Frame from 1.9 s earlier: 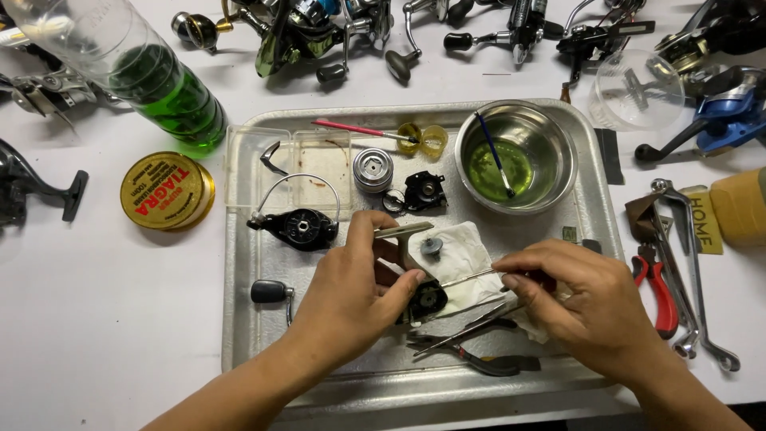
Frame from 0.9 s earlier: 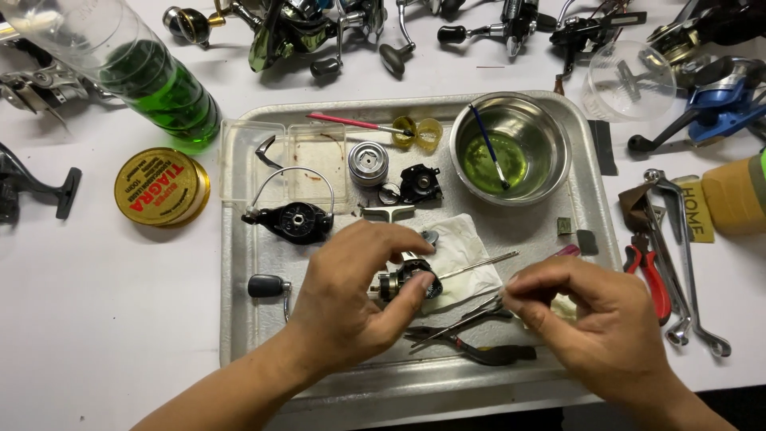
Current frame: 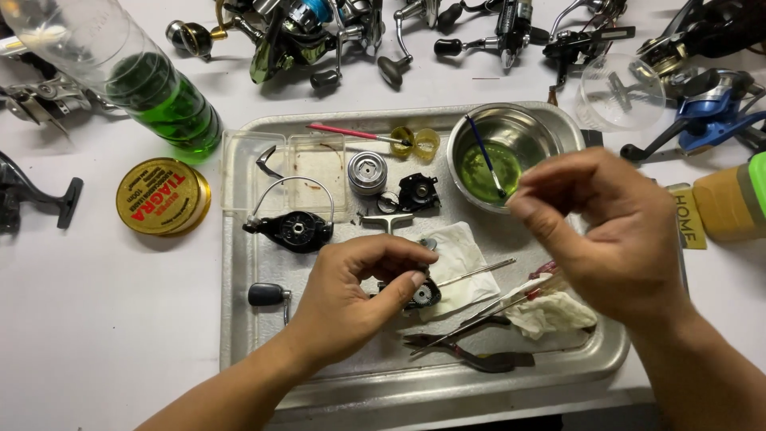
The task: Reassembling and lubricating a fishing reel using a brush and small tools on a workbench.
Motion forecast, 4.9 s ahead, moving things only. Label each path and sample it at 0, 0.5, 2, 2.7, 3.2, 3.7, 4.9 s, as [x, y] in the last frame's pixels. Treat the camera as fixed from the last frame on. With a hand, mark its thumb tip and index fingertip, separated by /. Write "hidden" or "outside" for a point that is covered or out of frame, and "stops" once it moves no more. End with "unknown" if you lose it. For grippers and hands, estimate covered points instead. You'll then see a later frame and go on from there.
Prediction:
pink-handled brush: [357, 134] [357, 134] [357, 134] [441, 66] [429, 107] [423, 113] [557, 262]
left hand: [423, 275]/[433, 262] [420, 266]/[420, 249] [399, 246]/[404, 238] [405, 252]/[391, 252] [413, 261]/[396, 243] [406, 253]/[397, 241] [404, 257]/[410, 242]
right hand: [517, 209]/[526, 192] [528, 139]/[528, 131] [371, 133]/[360, 131] [426, 81]/[424, 70] [412, 117]/[415, 110] [406, 125]/[406, 114] [532, 264]/[564, 256]

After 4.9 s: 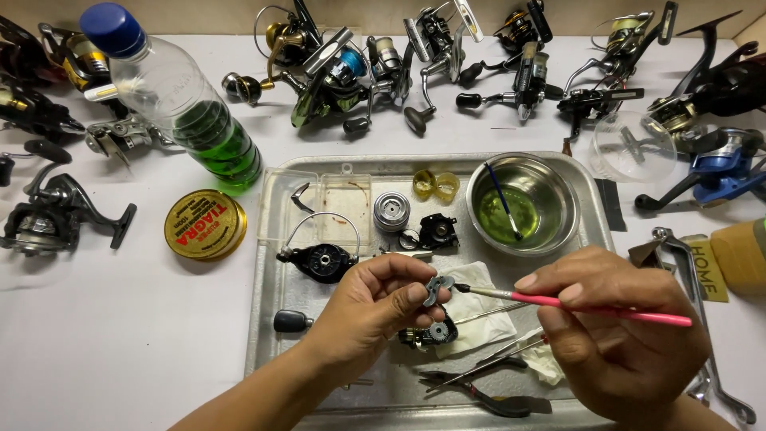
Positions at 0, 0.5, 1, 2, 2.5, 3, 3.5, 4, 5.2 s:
pink-handled brush: [572, 304] [546, 317] [540, 323] [544, 333] [534, 353] [529, 367] [539, 353] [541, 330] [540, 307]
small grey metal slider part: [436, 290] [438, 291] [439, 295] [443, 311] [443, 307] [443, 309] [445, 314] stops
left hand: [424, 291]/[430, 277] [430, 296]/[434, 281] [432, 300]/[440, 288] [437, 313]/[437, 302] [435, 312]/[433, 296] [438, 313]/[432, 294] [438, 314]/[444, 301] [440, 319]/[454, 299] [439, 313]/[439, 305]
right hand: [547, 304]/[577, 298] [520, 316]/[546, 311] [517, 318]/[534, 317] [524, 325]/[547, 341] [505, 345]/[528, 345] [495, 363]/[516, 357] [511, 342]/[533, 351] [516, 327]/[529, 321] [519, 310]/[534, 300]

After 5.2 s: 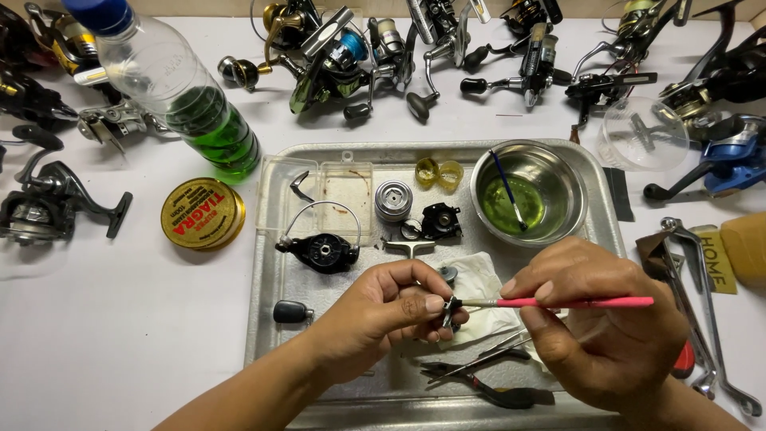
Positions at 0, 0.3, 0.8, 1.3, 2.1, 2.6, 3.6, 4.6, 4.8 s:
pink-handled brush: [551, 302] [548, 303] [543, 306] [539, 323] [528, 354] [534, 349] [555, 308] [550, 302] [595, 308]
small grey metal slider part: [449, 311] [448, 309] [447, 299] [446, 297] [442, 295] [443, 298] [445, 307] [447, 317] [445, 314]
left hand: [443, 306]/[443, 298] [443, 302]/[446, 298] [441, 299]/[444, 291] [439, 293]/[440, 292] [437, 288]/[437, 289] [440, 292]/[439, 290] [442, 299]/[443, 299] stops
right hand: [527, 305]/[544, 294] [523, 302]/[541, 294] [516, 301]/[538, 299] [514, 315]/[534, 315] [496, 346]/[521, 347] [505, 338]/[530, 343] [527, 303]/[551, 299] [526, 308]/[545, 294] [563, 308]/[596, 296]

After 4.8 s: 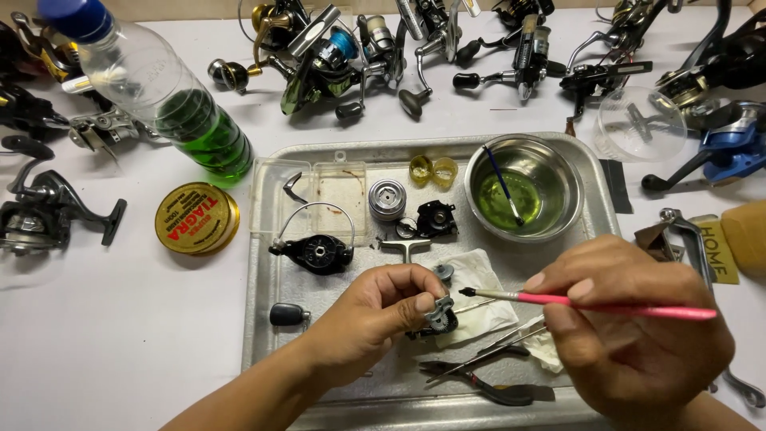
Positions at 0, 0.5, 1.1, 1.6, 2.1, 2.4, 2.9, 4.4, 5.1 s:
pink-handled brush: [586, 304] [498, 348] [496, 361] [492, 368] [517, 354] [518, 360] [517, 363] [551, 334] [537, 263]
small grey metal slider part: [439, 312] [431, 294] [429, 291] [429, 294] [431, 294] [432, 296] [433, 296] [435, 299] [433, 288]
left hand: [435, 302]/[439, 299] [426, 288]/[431, 289] [423, 287]/[428, 290] [425, 288]/[430, 291] [426, 289]/[431, 289] [427, 290]/[431, 291] [427, 291]/[432, 289] [429, 291]/[436, 291] [424, 284]/[429, 284]
right hand: [555, 305]/[588, 292] [491, 365]/[505, 352] [486, 371]/[506, 374] [485, 374]/[515, 376] [498, 343]/[534, 364] [496, 342]/[528, 365] [490, 346]/[524, 365] [525, 302]/[556, 341] [535, 291]/[550, 264]

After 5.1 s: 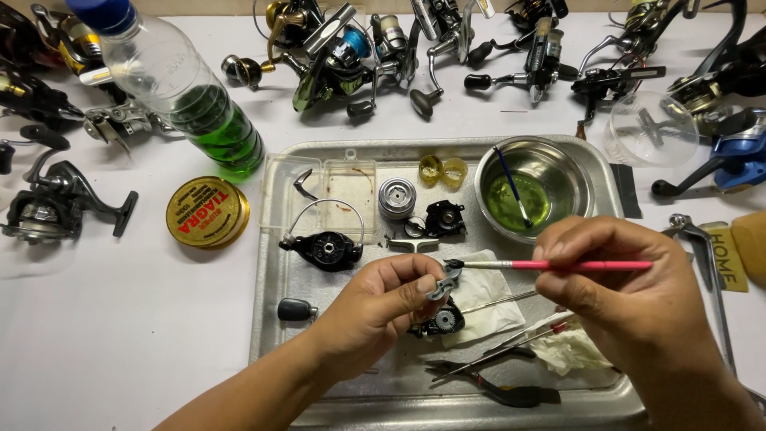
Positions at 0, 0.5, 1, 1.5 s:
pink-handled brush: [548, 265] [537, 257] [546, 276] [552, 297]
right hand: [545, 292]/[561, 266] [543, 257]/[538, 246] [528, 275]/[538, 275] [529, 291]/[540, 287]

